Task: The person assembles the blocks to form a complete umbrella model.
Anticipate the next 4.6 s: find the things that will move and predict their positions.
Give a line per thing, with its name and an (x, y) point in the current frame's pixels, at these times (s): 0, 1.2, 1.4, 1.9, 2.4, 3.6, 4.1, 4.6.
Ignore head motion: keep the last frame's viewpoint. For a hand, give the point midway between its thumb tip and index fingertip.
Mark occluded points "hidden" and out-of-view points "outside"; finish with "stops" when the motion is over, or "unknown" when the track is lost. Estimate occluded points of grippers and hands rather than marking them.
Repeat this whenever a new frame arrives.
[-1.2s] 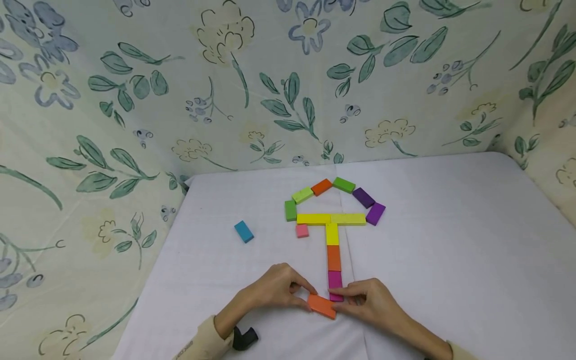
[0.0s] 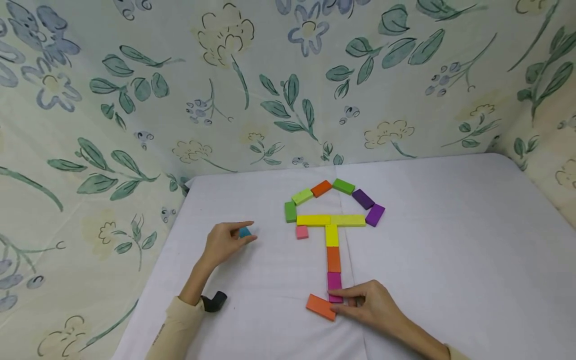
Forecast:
blue rectangular block: (245, 233) (273, 255) (285, 267) (295, 283) (299, 287) stops
left hand: (259, 232) (276, 257) (289, 270) (300, 287) (303, 290) (300, 268) (304, 235) (303, 232)

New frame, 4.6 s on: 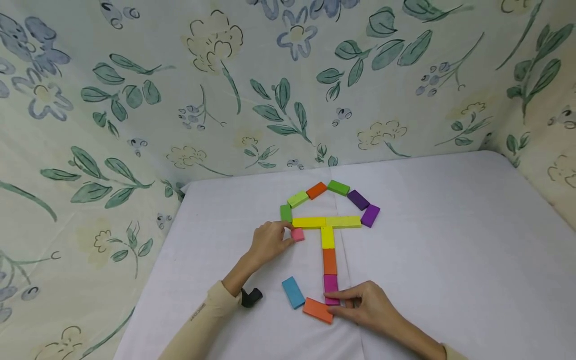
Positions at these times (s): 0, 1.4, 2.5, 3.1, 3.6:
small pink square block: (298, 235) (281, 268) (282, 274) stops
left hand: (299, 235) (282, 270) stops

